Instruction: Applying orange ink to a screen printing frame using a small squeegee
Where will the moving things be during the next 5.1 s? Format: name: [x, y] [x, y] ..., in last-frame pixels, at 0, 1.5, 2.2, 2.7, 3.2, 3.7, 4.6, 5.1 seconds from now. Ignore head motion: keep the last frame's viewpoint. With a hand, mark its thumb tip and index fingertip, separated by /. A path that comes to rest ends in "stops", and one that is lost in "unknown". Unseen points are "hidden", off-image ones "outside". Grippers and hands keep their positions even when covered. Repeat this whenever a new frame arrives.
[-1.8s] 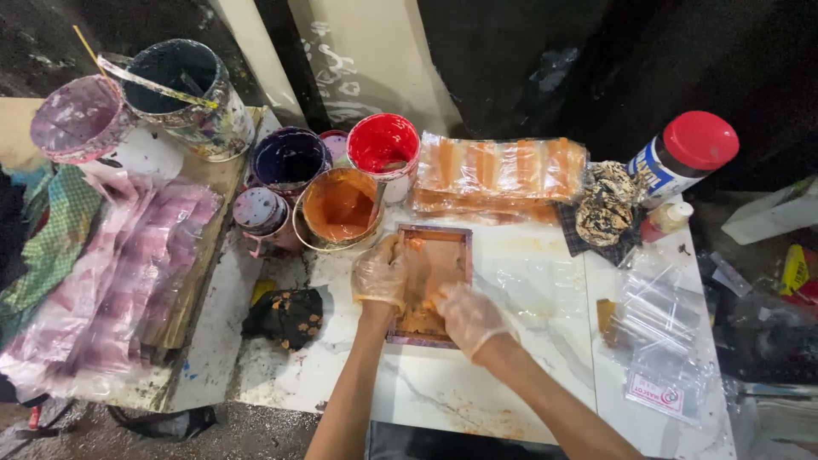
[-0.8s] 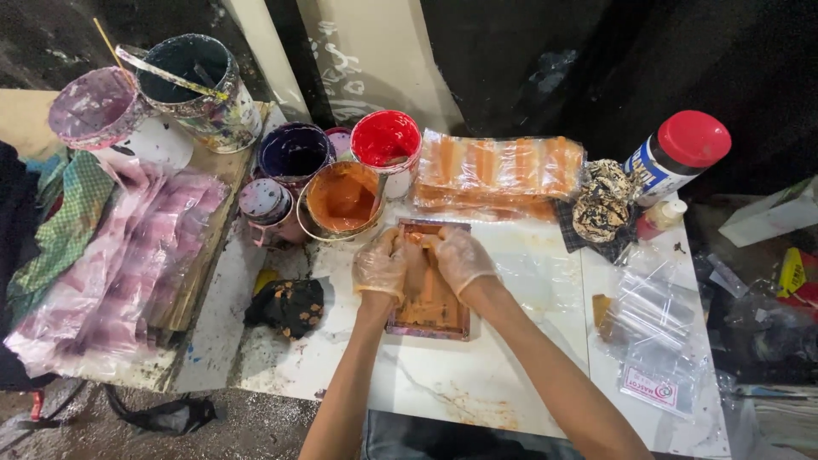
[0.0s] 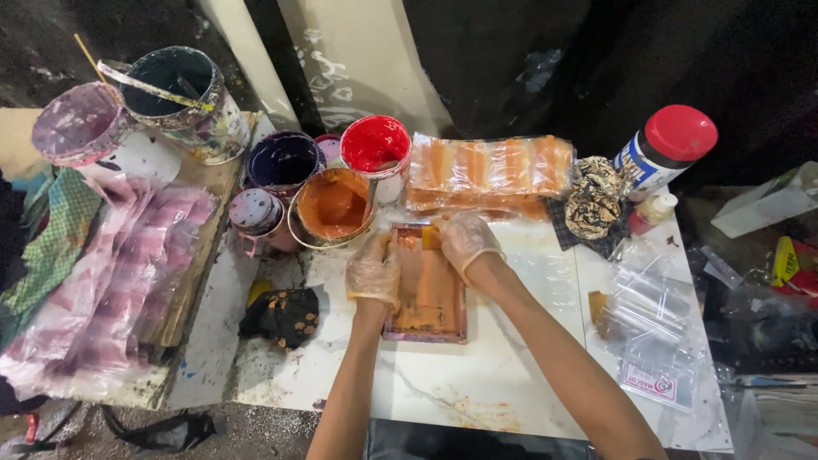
orange-inked screen printing frame: [426, 282] [421, 283] [498, 203] [491, 241] [474, 265] [469, 274] stops
small amber squeegee: [436, 236] [504, 179] stops
left hand: [395, 243]/[394, 238] [391, 256]/[386, 246] [459, 175]/[447, 168] [426, 221]/[426, 216] [409, 291]/[423, 259] [422, 278]/[422, 242] [430, 242]/[426, 227] [420, 241]/[424, 228]
right hand: [443, 237]/[438, 234] [482, 214]/[474, 223] [521, 184]/[542, 179] [524, 242]/[525, 239] [499, 258]/[504, 257] [505, 268]/[509, 268] [484, 274]/[496, 275] [487, 279]/[501, 277]

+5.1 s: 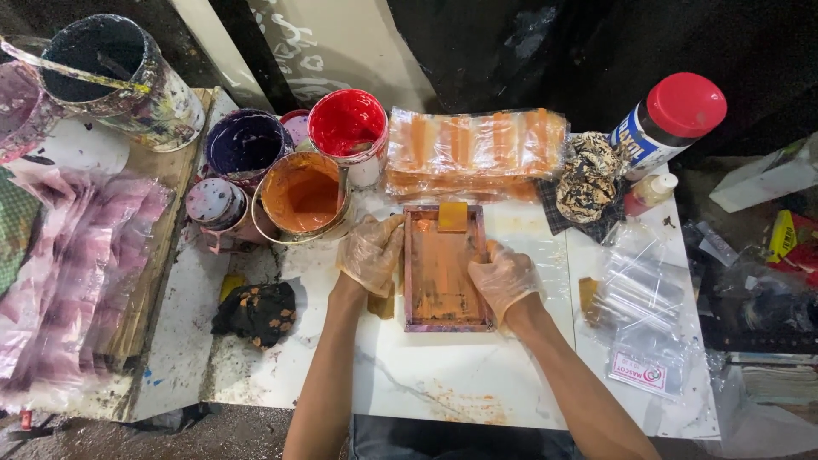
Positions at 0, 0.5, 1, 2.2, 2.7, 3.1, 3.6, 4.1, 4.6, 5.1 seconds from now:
small amber squeegee: [452, 217] [452, 217] [452, 217] [452, 217] [452, 217] [461, 223] [462, 227] [447, 229] [454, 274] [446, 228]
left hand: [399, 233]/[403, 218] [398, 233]/[404, 217] [397, 232]/[402, 219] [399, 232]/[405, 218] [416, 203]/[424, 192] [411, 222]/[421, 201] [413, 222]/[423, 205] [423, 225]/[422, 207] [414, 225]/[422, 207] [426, 225]/[428, 204]
right hand: [472, 270]/[487, 267] [471, 264]/[488, 266] [471, 268]/[488, 265] [458, 266]/[487, 262] [465, 210]/[461, 196] [469, 213]/[455, 204] [455, 223]/[458, 220] [452, 235]/[451, 240] [470, 296]/[463, 296] [452, 239]/[456, 239]

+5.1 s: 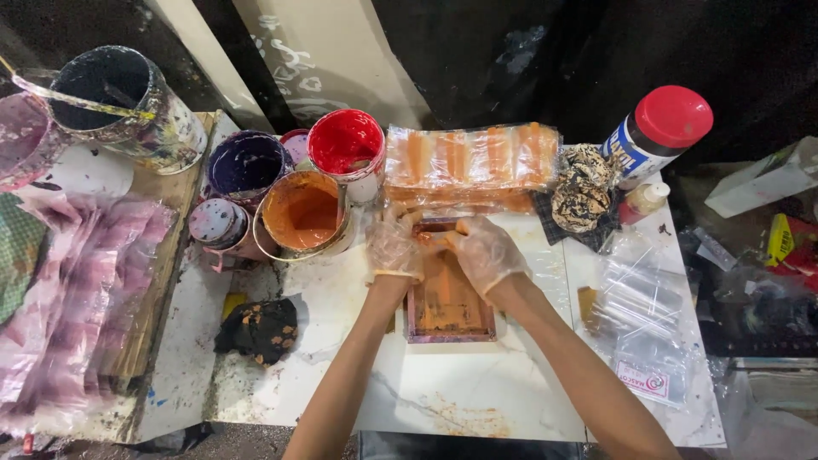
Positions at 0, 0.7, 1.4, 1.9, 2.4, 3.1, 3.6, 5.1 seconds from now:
small amber squeegee: [441, 240] [436, 237] [443, 274] [434, 237] [453, 310] [437, 244] [452, 311] [446, 293]
right hand: [451, 249]/[455, 249] [456, 233]/[447, 237] [461, 281]/[454, 290] [458, 244]/[448, 244] [488, 323]/[484, 325] [454, 256]/[446, 261] [474, 306]/[465, 312] [459, 305]/[454, 307]

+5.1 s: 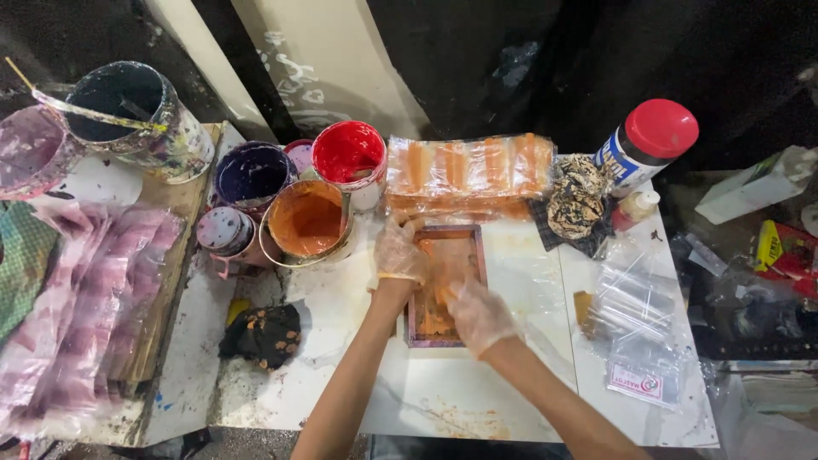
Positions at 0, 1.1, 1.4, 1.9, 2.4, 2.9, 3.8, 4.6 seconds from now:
small amber squeegee: [445, 296] [447, 296] [443, 254] [445, 290] [448, 299] [436, 244] [435, 244] [444, 319]
left hand: [422, 239]/[424, 224] [427, 220]/[418, 222] [427, 215]/[418, 221] [427, 218]/[419, 222] [428, 214]/[420, 219] [435, 223]/[424, 222] stops
right hand: [458, 307]/[453, 309] [464, 307]/[458, 307] [456, 263]/[446, 265] [460, 300]/[452, 302] [457, 312]/[452, 315] [457, 254]/[444, 256] [452, 256]/[443, 255] [452, 321]/[457, 326]

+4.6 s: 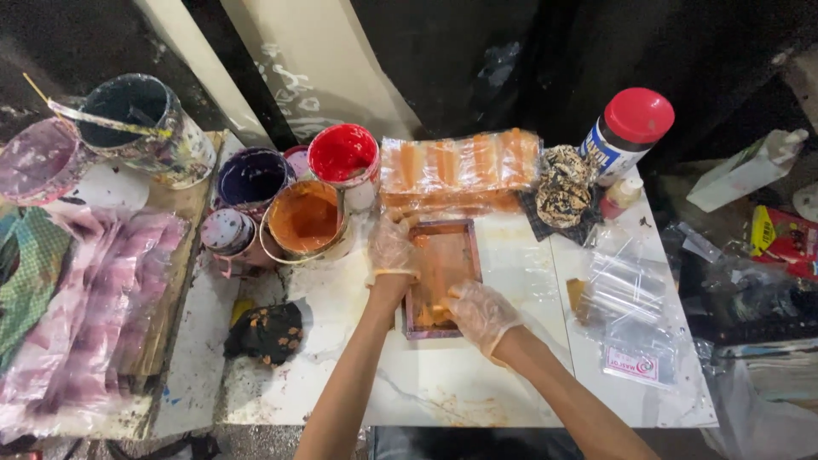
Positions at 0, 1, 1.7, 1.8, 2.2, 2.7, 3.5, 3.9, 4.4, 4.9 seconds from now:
small amber squeegee: [442, 310] [440, 275] [440, 258] [434, 240] [443, 281] [440, 263] [447, 298] [432, 239] [439, 289] [436, 257]
left hand: [425, 216]/[416, 215] [425, 233]/[420, 220] [427, 232]/[421, 219] [431, 224]/[424, 217] [420, 217]/[418, 218] [429, 239]/[423, 222] [425, 234]/[422, 219] [423, 207]/[422, 215] [421, 231]/[416, 218] [426, 239]/[420, 222]
right hand: [450, 311]/[455, 316] [447, 280]/[438, 285] [448, 262]/[443, 268] [444, 247]/[441, 253] [449, 292]/[448, 296] [452, 268]/[444, 269] [460, 309]/[455, 305] [445, 241]/[440, 245] [450, 293]/[444, 300] [442, 263]/[438, 264]

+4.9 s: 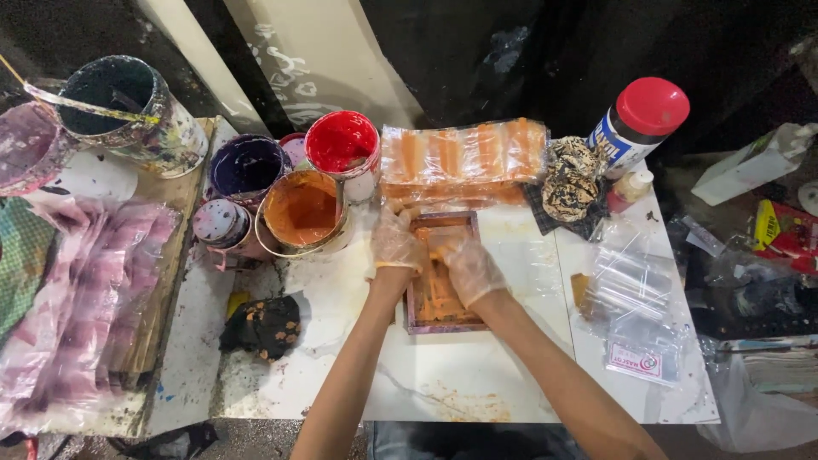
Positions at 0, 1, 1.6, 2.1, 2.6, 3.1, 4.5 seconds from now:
small amber squeegee: [437, 252] [446, 276] [438, 245] [445, 260] [448, 298] [433, 235] [453, 305]
left hand: [427, 232]/[421, 215] [421, 214]/[417, 212] [424, 216]/[414, 215] [421, 201]/[415, 208] [416, 217]/[415, 215] [420, 218]/[417, 210] [420, 207]/[413, 208]
right hand: [443, 258]/[440, 259] [452, 281]/[447, 286] [445, 254]/[439, 256] [454, 267]/[449, 271] [480, 333]/[445, 298] [447, 246]/[437, 245] [483, 313]/[472, 298]

